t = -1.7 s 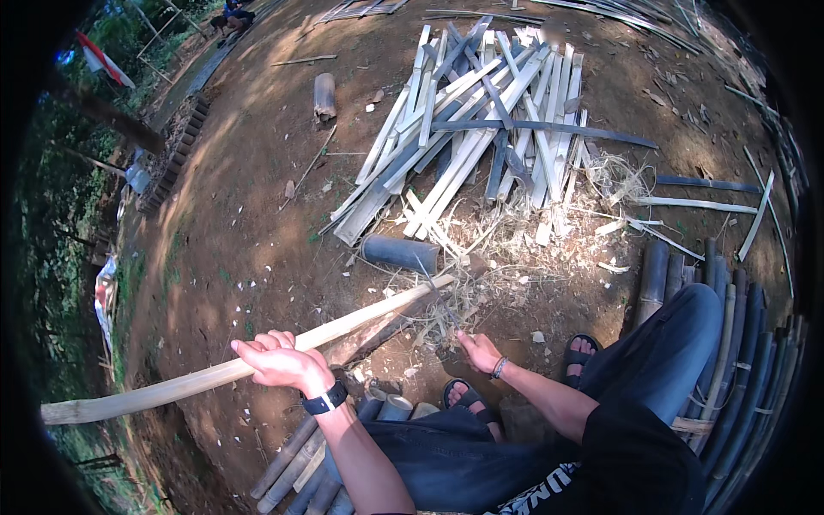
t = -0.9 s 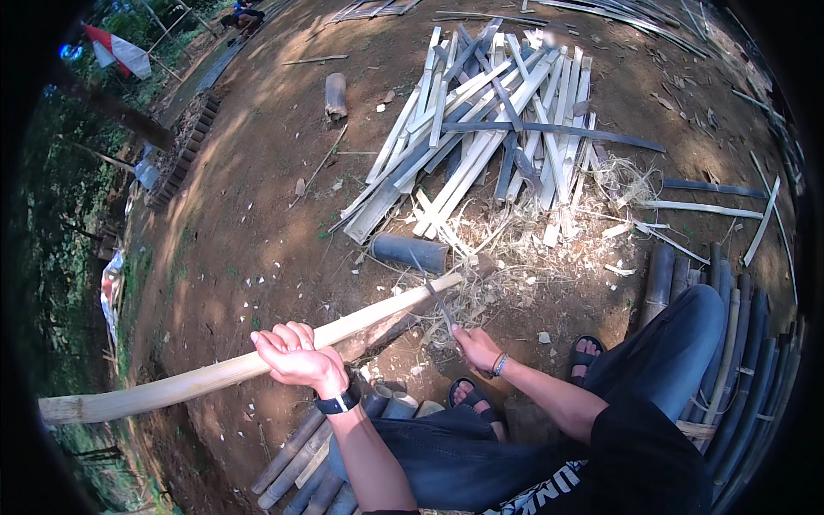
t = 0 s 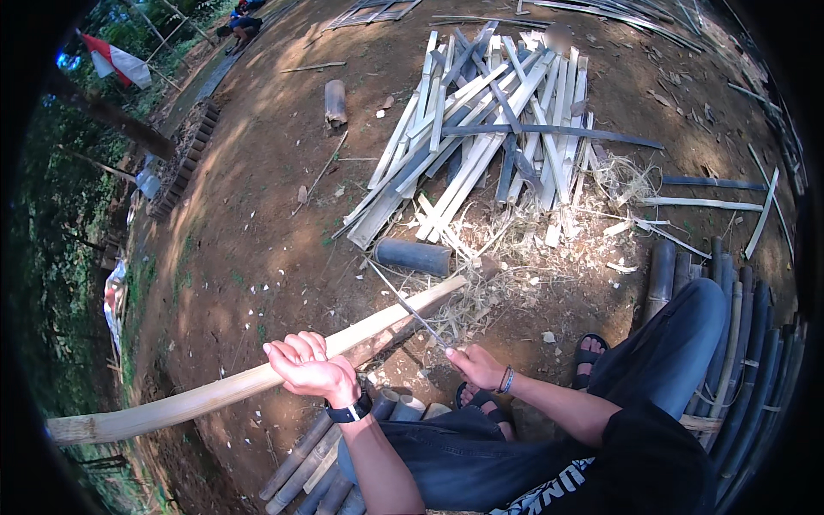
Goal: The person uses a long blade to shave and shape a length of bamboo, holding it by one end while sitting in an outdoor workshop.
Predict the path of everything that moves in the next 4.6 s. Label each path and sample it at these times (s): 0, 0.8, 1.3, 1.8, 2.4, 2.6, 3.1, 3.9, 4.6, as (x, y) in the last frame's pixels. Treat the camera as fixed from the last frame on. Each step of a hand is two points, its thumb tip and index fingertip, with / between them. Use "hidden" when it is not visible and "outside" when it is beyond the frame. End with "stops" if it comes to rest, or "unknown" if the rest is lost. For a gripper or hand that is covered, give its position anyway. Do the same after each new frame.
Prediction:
long pale bamboo strip: (273, 373) (282, 368) (277, 358) (267, 352) (121, 408) (182, 422) (299, 445) (311, 445) (294, 469)
machete with wooden handle: (418, 318) (434, 307) (479, 298) (479, 304) (562, 142) (526, 129) (509, 148) (492, 183) (460, 191)
left hand: (263, 347)/(294, 366) (263, 344)/(295, 364) (259, 335)/(291, 356) (267, 323)/(296, 344) unknown
right hand: (453, 345)/(471, 369) (463, 330)/(476, 354) (479, 326)/(488, 353) (485, 326)/(494, 353) (548, 219)/(568, 222) (511, 210)/(506, 196) (486, 211)/(495, 209) (477, 232)/(489, 227) (478, 264)/(485, 252)

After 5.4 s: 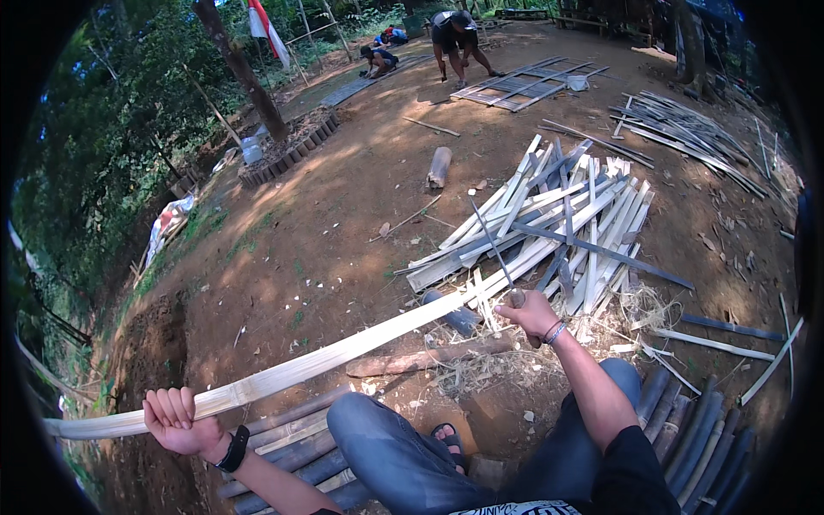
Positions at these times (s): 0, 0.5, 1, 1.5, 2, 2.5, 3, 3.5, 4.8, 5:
long pale bamboo strip: (277, 379) (321, 377) (309, 389) (284, 403) (288, 383) (297, 382) (308, 377) (314, 374) stops
machete with wooden handle: (503, 268) (514, 257) (512, 264) (486, 284) (463, 355) (434, 375) (435, 376) (444, 373) (461, 370) (448, 369)
left hand: (143, 398)/(165, 420) (172, 404)/(192, 425) (174, 413)/(196, 433) (196, 405)/(221, 427) (281, 367)/(295, 381) (273, 370)/(284, 382) (269, 368)/(282, 381) (272, 362)/(284, 376) stops
right hand: (502, 310)/(515, 312) (494, 309)/(502, 306) (497, 308)/(504, 305) (502, 322)/(514, 323) (475, 385)/(496, 391) (447, 393)/(457, 415) (449, 395)/(459, 418) (456, 384)/(464, 409) (464, 382)/(474, 404) (460, 382)/(471, 404)

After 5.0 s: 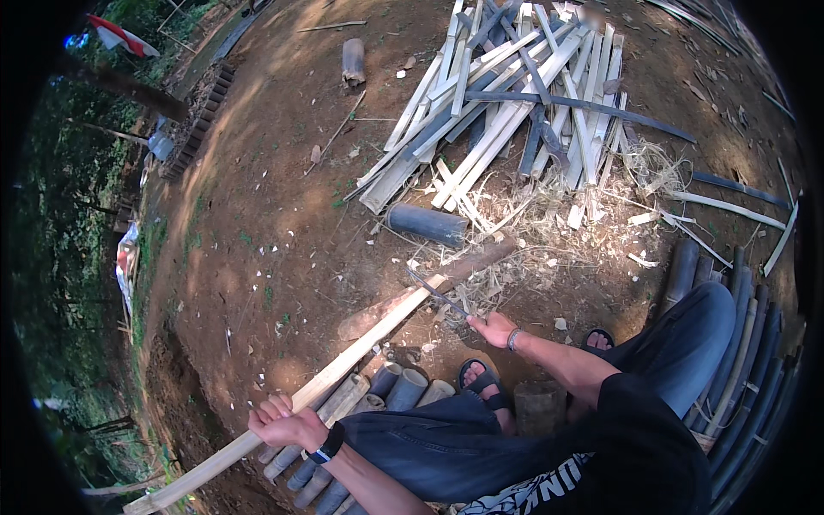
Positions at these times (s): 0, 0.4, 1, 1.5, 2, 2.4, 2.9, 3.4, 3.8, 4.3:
long pale bamboo strip: (299, 399) (291, 405) (291, 407) (297, 405) (299, 411) (320, 402) (318, 397) (316, 392) (317, 390) (312, 395)
machete with wooden handle: (448, 301) (458, 300) (457, 293) (436, 300) (452, 287) (447, 293) (442, 293) (433, 289) (431, 289) (399, 314)
left hand: (248, 410)/(270, 424) (249, 410)/(272, 423) (251, 412)/(277, 426) (252, 411)/(280, 426) (266, 424)/(287, 435) (281, 440)/(293, 440) (270, 434)/(286, 439) (261, 424)/(282, 434) stops
right hand: (468, 314)/(489, 331) (460, 316)/(482, 335) (463, 310)/(480, 335) (461, 317)/(478, 339) (467, 308)/(485, 333) (471, 310)/(485, 334) (459, 315)/(471, 340) (448, 314)/(462, 339) (446, 314)/(462, 341) (424, 339)/(450, 357)

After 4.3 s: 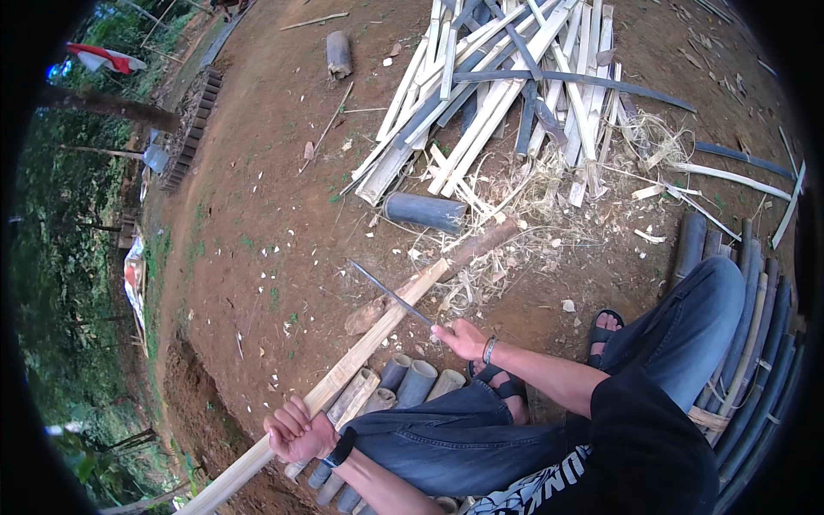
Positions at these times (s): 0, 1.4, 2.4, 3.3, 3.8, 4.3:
long pale bamboo strip: (318, 397) (325, 384) (326, 379) (324, 379) (313, 385) (290, 404)
machete with wooden handle: (404, 305) (447, 279) (455, 280) (448, 295) (465, 290) (469, 281)
left hand: (267, 427)/(290, 437) (263, 426)/(287, 436) (257, 419)/(281, 431) (258, 417)/(281, 430) (255, 411)/(281, 426) (263, 402)/(284, 414)
right hand: (431, 330)/(458, 346) (461, 304)/(476, 331) (464, 307)/(476, 332) (469, 310)/(484, 335) (465, 318)/(481, 342) (465, 300)/(480, 325)

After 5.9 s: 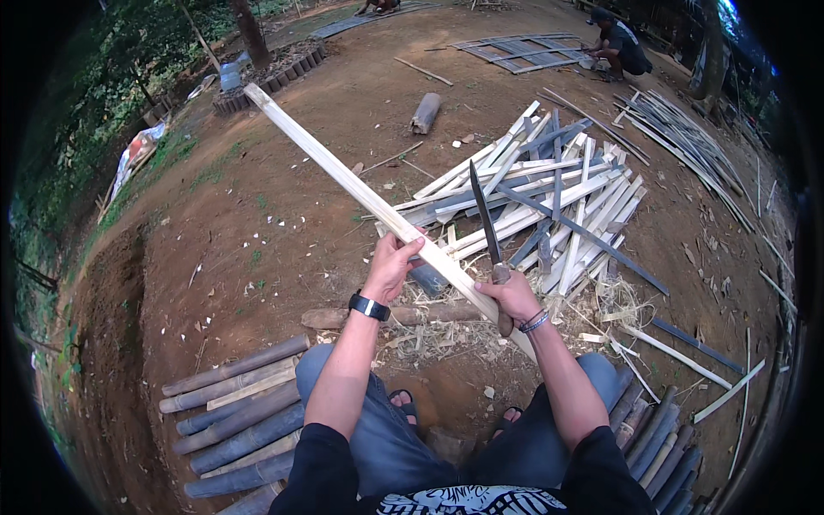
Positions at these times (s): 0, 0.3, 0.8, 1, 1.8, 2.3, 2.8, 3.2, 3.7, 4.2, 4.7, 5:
long pale bamboo strip: (393, 221) (314, 242) (313, 252) (318, 250) (314, 262) (317, 268) (311, 264) (307, 266) (277, 279) (255, 267) (271, 249) (280, 238)
machete with wooden handle: (492, 245) (576, 234) (547, 245) (541, 252) (536, 248) (539, 245) (535, 249) (521, 253) (482, 278) (478, 288) (474, 293) (469, 294)
left hand: (419, 238)/(419, 230) (297, 230)/(297, 221) (258, 244)/(258, 235) (266, 241)/(264, 232) (248, 244)/(251, 238) (249, 247)/(249, 241) (248, 242)/(243, 240) (246, 242)/(241, 241) (233, 247)/(231, 251) (299, 255)/(288, 254) (320, 251)/(310, 250) (326, 244)/(322, 243)
right hand: (480, 285)/(490, 290) (549, 277)/(551, 274) (524, 284)/(522, 287) (514, 283)/(517, 287) (502, 297)/(516, 295) (501, 304)/(515, 296) (497, 299)/(509, 295) (489, 302)/(502, 298) (468, 325)/(471, 317) (478, 322)/(492, 333) (479, 329)/(497, 336) (478, 329)/(496, 336)

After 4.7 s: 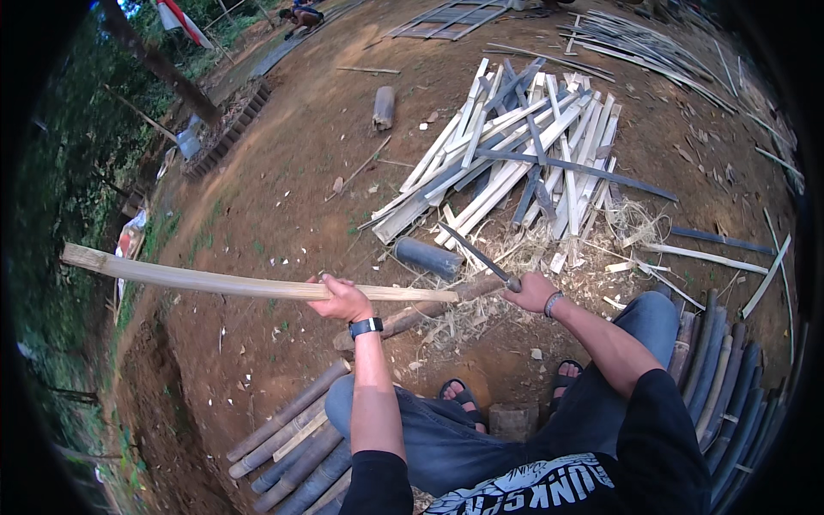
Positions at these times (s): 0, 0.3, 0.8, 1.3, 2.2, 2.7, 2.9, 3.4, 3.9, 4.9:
long pale bamboo strip: (277, 290) (281, 275) (274, 260) (292, 276) (295, 291) (297, 291) (294, 290) (279, 288) (273, 287) (264, 269)
machete with wooden handle: (488, 263) (484, 265) (492, 274) (469, 314) (462, 319) (475, 315) (471, 316) (474, 314) (460, 308) (435, 308)
left hand: (324, 275)/(314, 277) (327, 266)/(323, 266) (265, 238)/(290, 262) (258, 255)/(281, 275) (250, 272)/(268, 290) (256, 272)/(272, 286) (256, 269)/(274, 289) (266, 266)/(285, 288) (271, 266)/(292, 287) (277, 253)/(306, 270)
right hand: (505, 296)/(524, 297) (504, 297)/(524, 297) (511, 309)/(534, 316) (475, 330)/(478, 353) (470, 334)/(478, 358) (481, 331)/(485, 356) (478, 333)/(487, 357) (480, 328)/(484, 353) (470, 325)/(472, 349) (438, 325)/(443, 351)

